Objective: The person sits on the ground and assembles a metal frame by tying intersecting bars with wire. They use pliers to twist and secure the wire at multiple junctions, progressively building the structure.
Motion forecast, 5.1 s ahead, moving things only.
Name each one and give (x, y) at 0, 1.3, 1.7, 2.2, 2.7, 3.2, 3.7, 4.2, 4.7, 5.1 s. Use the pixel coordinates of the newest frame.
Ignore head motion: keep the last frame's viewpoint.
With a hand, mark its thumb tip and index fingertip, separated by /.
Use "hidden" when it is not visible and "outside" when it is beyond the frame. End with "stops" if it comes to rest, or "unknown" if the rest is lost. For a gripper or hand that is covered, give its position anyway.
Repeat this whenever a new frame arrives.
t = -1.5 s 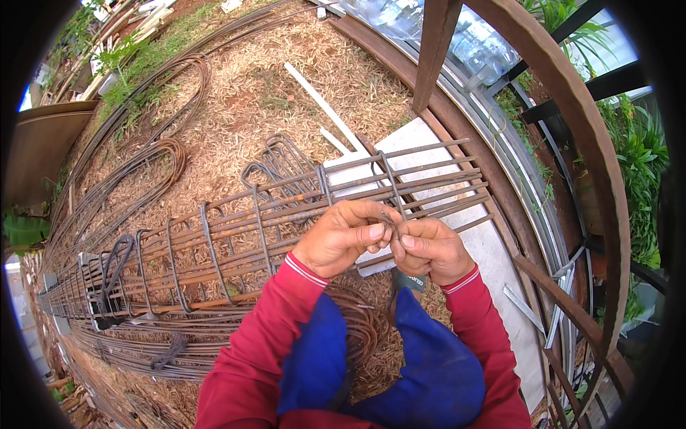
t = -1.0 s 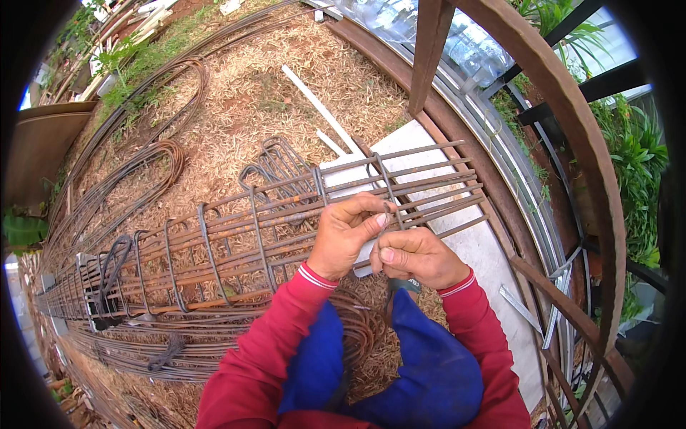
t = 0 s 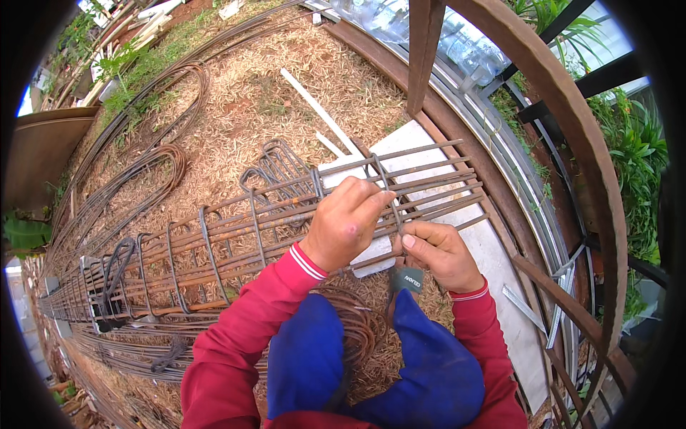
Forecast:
thin tie wire: (398, 218) (399, 214) (387, 190) (405, 198) (377, 186) (382, 185) (383, 188) (382, 179) (373, 167) (373, 168)
left hand: (374, 208)/(387, 197) (382, 205)/(387, 199) (343, 172)/(344, 162) (391, 187)/(397, 184) (350, 168)/(351, 157) (370, 166)/(377, 173) (371, 176)/(371, 190) (376, 173)/(380, 178) stops
right hand: (407, 239)/(396, 252) (418, 229)/(405, 240) (427, 208)/(418, 209) (418, 215)/(408, 215) (412, 219)/(400, 231) (395, 215)/(386, 212) (403, 191)/(401, 193) (387, 170)/(389, 173) (357, 154)/(372, 152) (358, 156)/(368, 153)

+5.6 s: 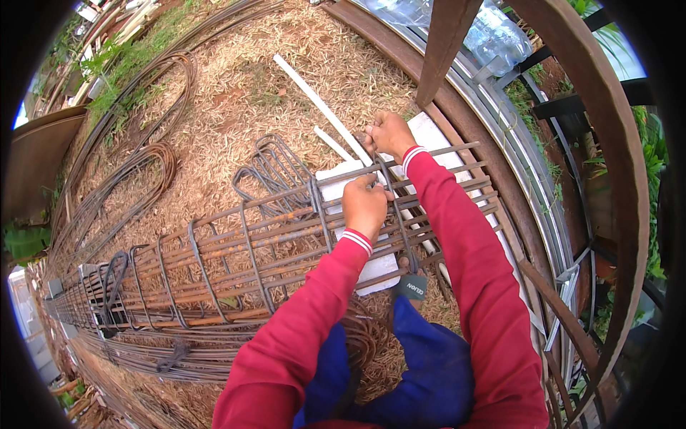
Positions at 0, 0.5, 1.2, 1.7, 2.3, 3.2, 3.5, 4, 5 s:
thin tie wire: (373, 159) (374, 157) (381, 168) (384, 166) (391, 166) (393, 173) (382, 160) (379, 161) (381, 154)
left hand: (378, 185)/(375, 175) (374, 181)/(381, 180) (373, 173)/(381, 177) (380, 157)/(374, 163) (383, 169)/(363, 164) (388, 173)/(372, 169) (389, 171)/(372, 169) (383, 171)/(374, 178) (382, 170)/(375, 153)
right hand: (366, 128)/(370, 132) (376, 132)/(379, 133) (394, 160)/(397, 162) (405, 161)/(405, 163) (400, 164)/(414, 165) (391, 173)/(385, 172) (381, 165)/(377, 166) (375, 149)/(380, 136) (381, 152)/(378, 148)

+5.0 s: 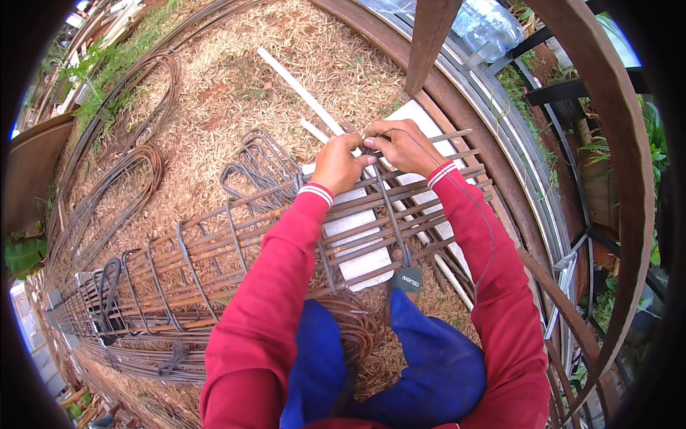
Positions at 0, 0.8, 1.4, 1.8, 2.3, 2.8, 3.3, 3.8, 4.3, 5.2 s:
thin tie wire: (370, 145) (367, 140) (366, 132) (366, 131) (377, 141) (366, 140) (365, 149) stops
long-handled steel pliers: hidden hidden hidden hidden hidden hidden hidden (437, 262) (438, 273) (433, 130)
left hand: (371, 161)/(364, 144) (367, 162)/(367, 147) (370, 155)/(367, 149) (376, 144)/(365, 139) (370, 143)/(364, 141) (370, 148)/(365, 143) (366, 133)/(368, 140) (361, 164)/(361, 143) (366, 158)/(361, 140) (374, 160)/(372, 145)
right hand: (369, 142)/(367, 138) (365, 130)/(366, 132) (359, 113)/(364, 120) (361, 113)/(363, 121) (389, 134)/(394, 137) (362, 132)/(376, 136) (439, 215)/(444, 228) (432, 272)/(442, 257) (436, 281)/(440, 270) (440, 132)/(435, 134)

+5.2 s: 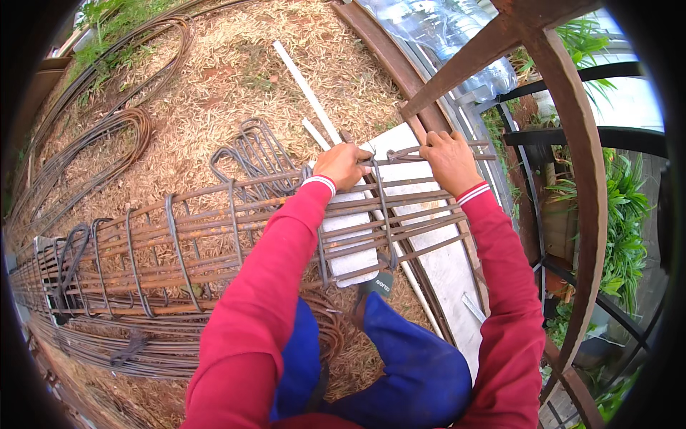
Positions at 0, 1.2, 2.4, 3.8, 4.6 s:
long-handled steel pliers: (427, 152) (404, 140) (384, 110) (389, 113) (379, 111)
left hand: (369, 170)/(368, 156) (370, 171)/(375, 141) (400, 133)/(393, 132) (400, 131)/(395, 133) (397, 139)/(394, 120)
right hand: (433, 156)/(427, 157) (414, 135)/(404, 126) (387, 112)/(406, 110) (398, 73)/(394, 77) (377, 69)/(364, 83)

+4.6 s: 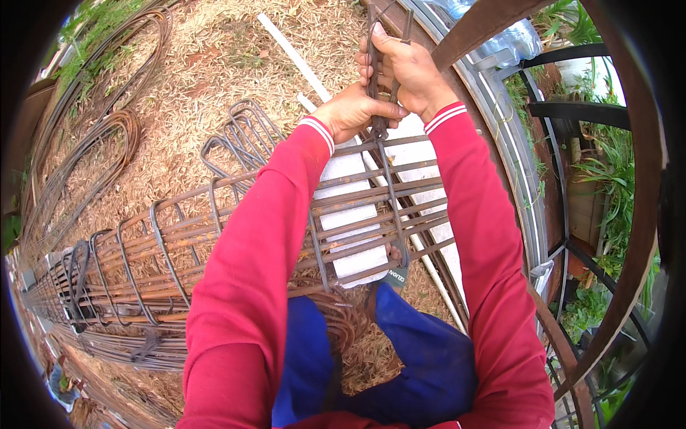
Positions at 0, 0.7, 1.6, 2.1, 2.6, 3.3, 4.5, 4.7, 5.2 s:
long-handled steel pliers: (383, 79) (370, 79) (379, 76) (391, 78) (375, 94) (377, 90) (395, 83) (389, 90) (371, 93)
left hand: (406, 113)/(403, 90) (395, 88)/(389, 91) (403, 104)/(403, 101) (417, 107)/(410, 98) (396, 100)/(391, 99) (375, 166)/(370, 136) (420, 102)/(408, 109) (414, 101)/(403, 103) (388, 96)/(388, 99)
right hand: (374, 29)/(360, 48) (338, 38)/(347, 50) (393, 15)/(356, 16) (377, 30)/(378, 40) (355, 52)/(357, 61) (356, 45)/(355, 54) (405, 23)/(389, 26) (385, 31)/(383, 40) (351, 53)/(350, 63)

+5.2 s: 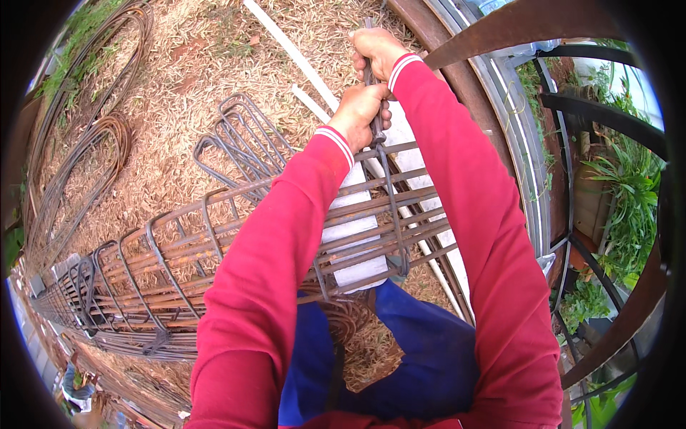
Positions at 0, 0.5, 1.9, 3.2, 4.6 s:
thin tie wire: hidden hidden hidden (465, 372) (372, 311)
long-handled steel pliers: (373, 84) (387, 76) (371, 65) (217, 323) (311, 361)
left hand: (392, 90)/(392, 93) (412, 86)/(412, 98) (407, 83)/(393, 67) (217, 325)/(219, 315) (331, 378)/(327, 362)
right hand: (350, 38)/(350, 50) (398, 8)/(357, 21) outside (488, 372)/(470, 373) (362, 310)/(351, 309)

